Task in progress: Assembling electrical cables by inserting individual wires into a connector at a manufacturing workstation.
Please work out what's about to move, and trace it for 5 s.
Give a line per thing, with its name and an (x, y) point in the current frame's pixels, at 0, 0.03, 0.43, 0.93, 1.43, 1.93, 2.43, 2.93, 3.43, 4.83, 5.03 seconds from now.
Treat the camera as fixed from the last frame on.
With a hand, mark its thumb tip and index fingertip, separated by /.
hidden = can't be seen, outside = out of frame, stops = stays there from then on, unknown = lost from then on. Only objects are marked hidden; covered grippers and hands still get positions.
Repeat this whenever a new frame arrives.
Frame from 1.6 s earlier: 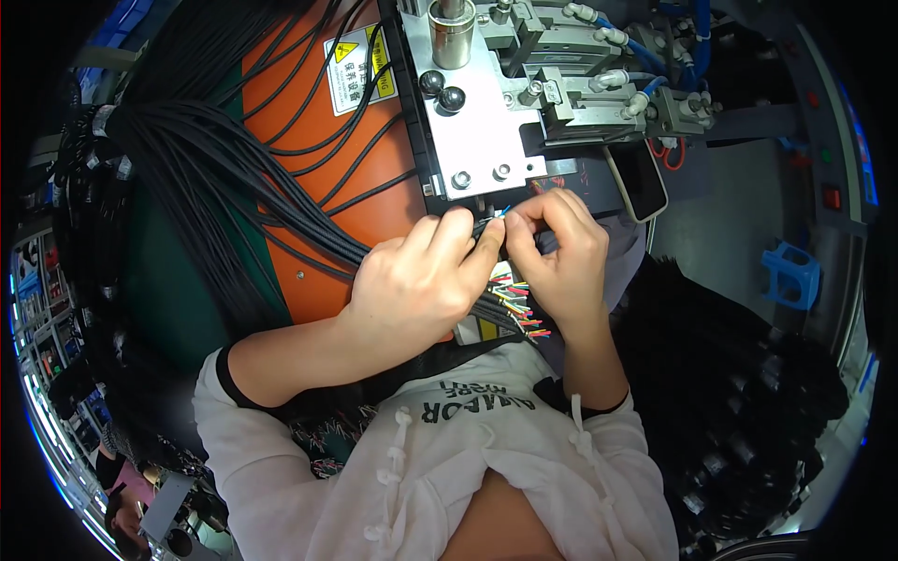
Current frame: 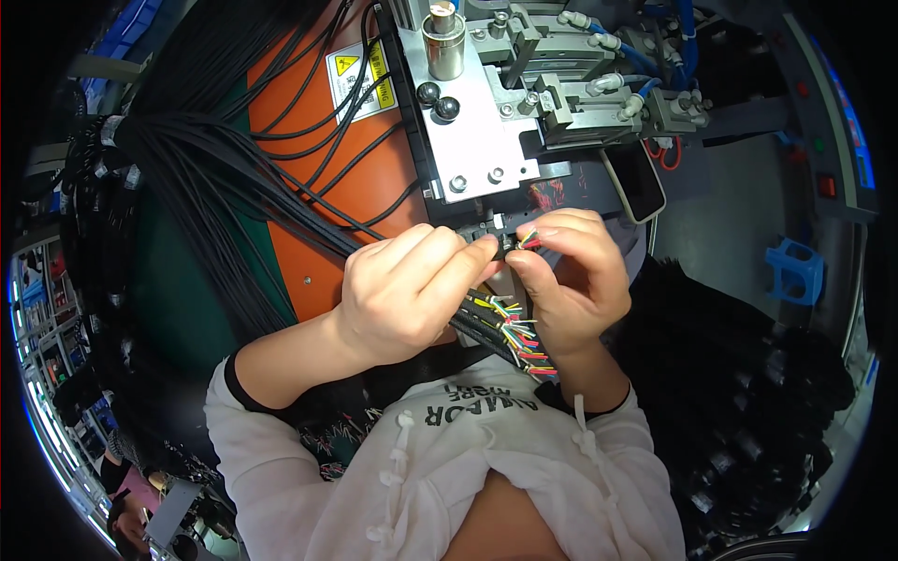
left hand: (484, 267)/(488, 238) (483, 267)/(487, 240) (475, 274)/(478, 256) (466, 272)/(500, 237) (457, 261)/(490, 226) (452, 257)/(460, 234) (484, 264)/(501, 236) (477, 260)/(483, 235) (460, 264)/(476, 240) (440, 259)/(448, 237) (448, 258)/(455, 241)
right hand: (519, 253)/(542, 236) (514, 248)/(538, 236) (508, 249)/(526, 244) (518, 228)/(528, 230) (509, 219)/(518, 221) (509, 216)/(516, 213) (508, 282)/(528, 261) (498, 239)/(518, 226) (513, 240)/(527, 243) (505, 231)/(517, 221) (485, 280)/(497, 260)

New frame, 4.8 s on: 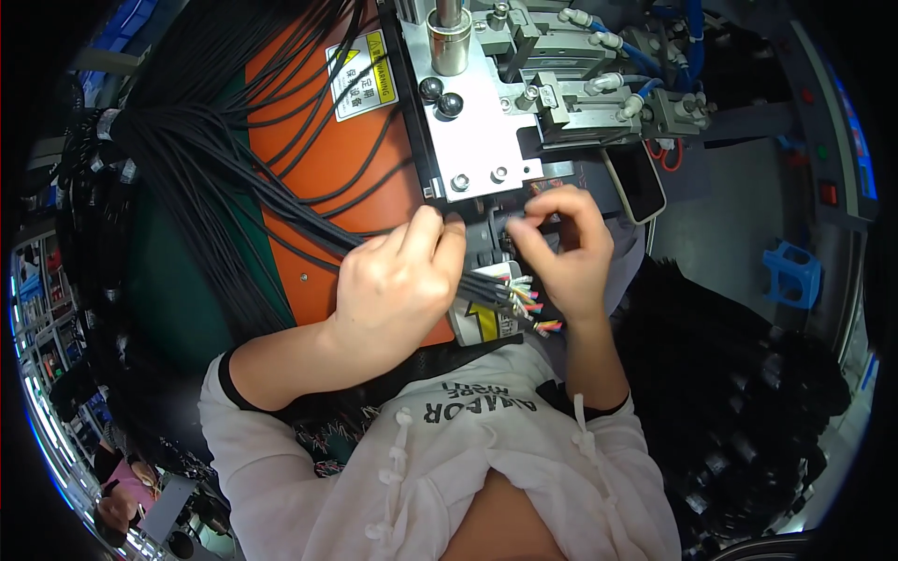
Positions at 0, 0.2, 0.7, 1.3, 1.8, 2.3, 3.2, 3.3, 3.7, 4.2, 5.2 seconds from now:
bunch of black cables with coloured wire ends: (320, 234) (317, 228) (319, 223) (323, 226) (324, 238) (320, 229) (304, 213) (309, 218) (314, 220) (315, 224) (324, 237)
left hand: (439, 255)/(448, 233) (447, 254)/(455, 238) (486, 265)/(483, 242) (471, 259)/(479, 244) (461, 263)/(495, 225) (463, 250)/(482, 219) (473, 270)/(484, 231) (479, 264)/(484, 229) (474, 262)/(481, 241) (460, 266)/(468, 258) (460, 258)/(491, 222)
right hand: (506, 228)/(518, 219) (485, 277)/(497, 258) (514, 245)/(546, 227) (521, 246)/(535, 244) (516, 221)/(522, 223) (506, 216)/(511, 216) (511, 270)/(546, 234) (518, 272)/(565, 236) (507, 247)/(529, 226) (512, 238)/(529, 234) (511, 214)/(519, 218)

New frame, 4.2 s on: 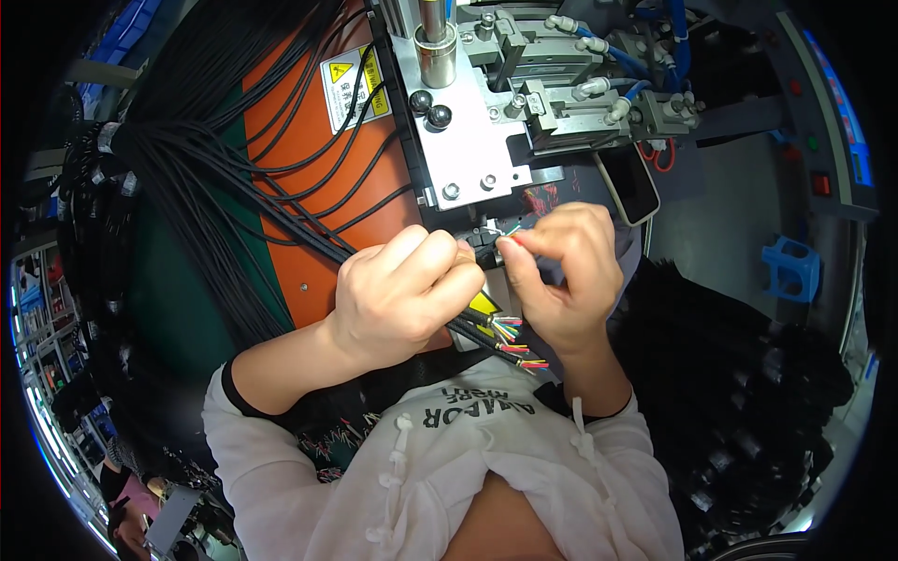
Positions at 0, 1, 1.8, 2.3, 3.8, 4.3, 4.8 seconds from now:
left hand: (456, 273)/(463, 265) (456, 265)/(486, 229) (477, 272)/(491, 239) (475, 268)/(474, 250) (461, 260)/(485, 230) (443, 258)/(441, 246) (464, 264)/(452, 250)
right hand: (506, 244)/(522, 240) (505, 221)/(514, 224) (512, 273)/(525, 246) (499, 244)/(515, 236) (508, 223)/(515, 227) (553, 197)/(559, 195) (525, 250)/(527, 226)

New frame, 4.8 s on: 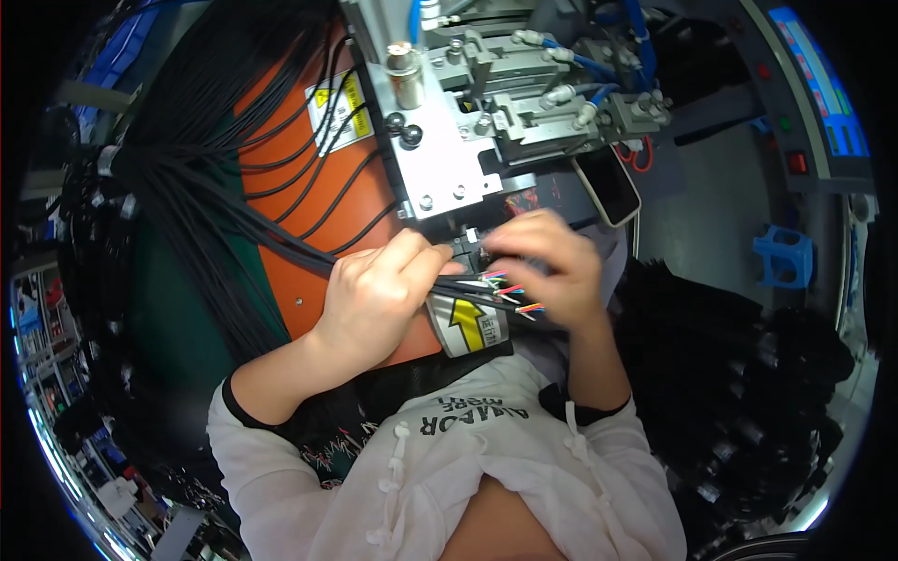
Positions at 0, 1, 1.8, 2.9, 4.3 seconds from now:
bunch of black cables with coloured wire ends: (295, 250) (304, 250) (317, 266) (295, 254) (308, 250)
left hand: (447, 274)/(435, 260) (456, 281)/(450, 267) (446, 280)/(476, 254) (432, 267)/(445, 243) (457, 279)/(459, 261)
right hand: (505, 256)/(504, 233) (470, 275)/(485, 254) (496, 246)/(504, 243) (481, 230)/(488, 220) (470, 273)/(492, 252)

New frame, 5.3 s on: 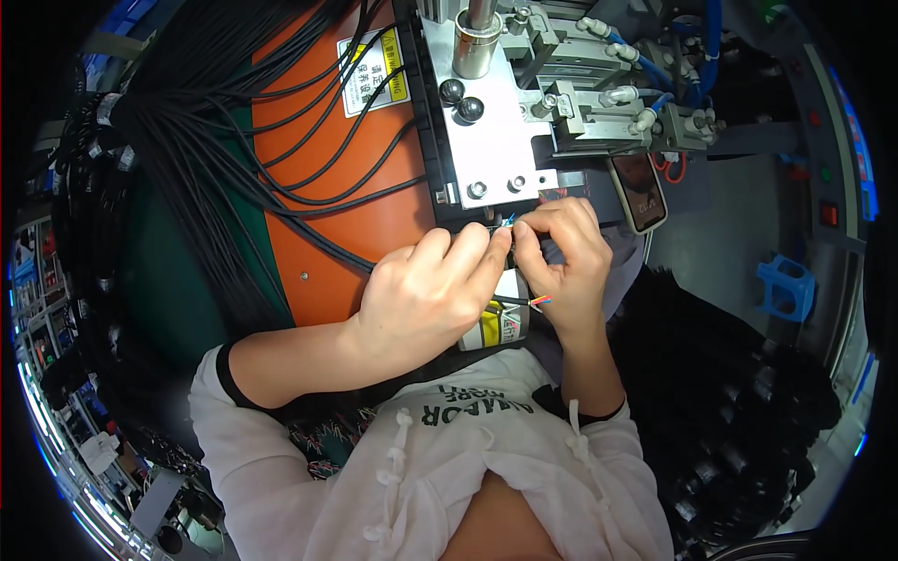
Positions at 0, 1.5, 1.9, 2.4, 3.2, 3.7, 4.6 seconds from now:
bunch of black cables with coloured wire ends: (331, 248) (321, 228) (329, 231) (330, 243) (329, 248) (316, 244) (327, 241)
left hand: (465, 267)/(494, 230) (490, 267)/(495, 246) (495, 268)/(499, 251) (470, 271)/(510, 242) (472, 253)/(495, 227) (443, 245)/(454, 225) (477, 257)/(481, 246)
right hand: (523, 224)/(531, 228) (506, 268)/(533, 256) (512, 256)/(533, 246) (534, 244)/(543, 241) (516, 221)/(522, 226) (497, 268)/(513, 258) (516, 247)/(534, 250)

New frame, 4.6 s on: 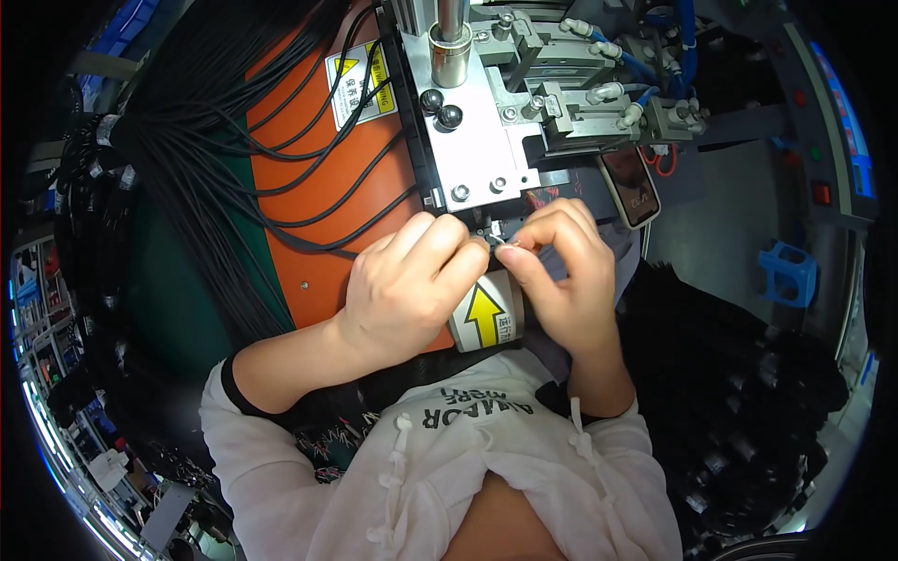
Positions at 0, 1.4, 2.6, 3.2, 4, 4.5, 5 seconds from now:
bunch of black cables with coloured wire ends: (323, 251) (359, 243) hidden hidden hidden hidden hidden
bunch of black cables with coloured wire ends: (230, 252) (230, 252) (254, 297) (270, 319) (324, 250) stops
bunch of black cables with coloured wire ends: hidden (208, 269) (217, 315) (218, 286) (217, 271) stops
left hand: (468, 260)/(470, 249) (460, 261)/(466, 243) (182, 199)/(185, 216) (193, 176)/(198, 183) (473, 301)/(478, 280) (481, 285)/(475, 260) (470, 284)/(472, 250)
right hand: (505, 249)/(523, 250) (517, 214)/(518, 220) (204, 220)/(209, 215) (324, 312)/(307, 274) (506, 289)/(510, 271) (488, 271)/(506, 260) (511, 270)/(523, 258)

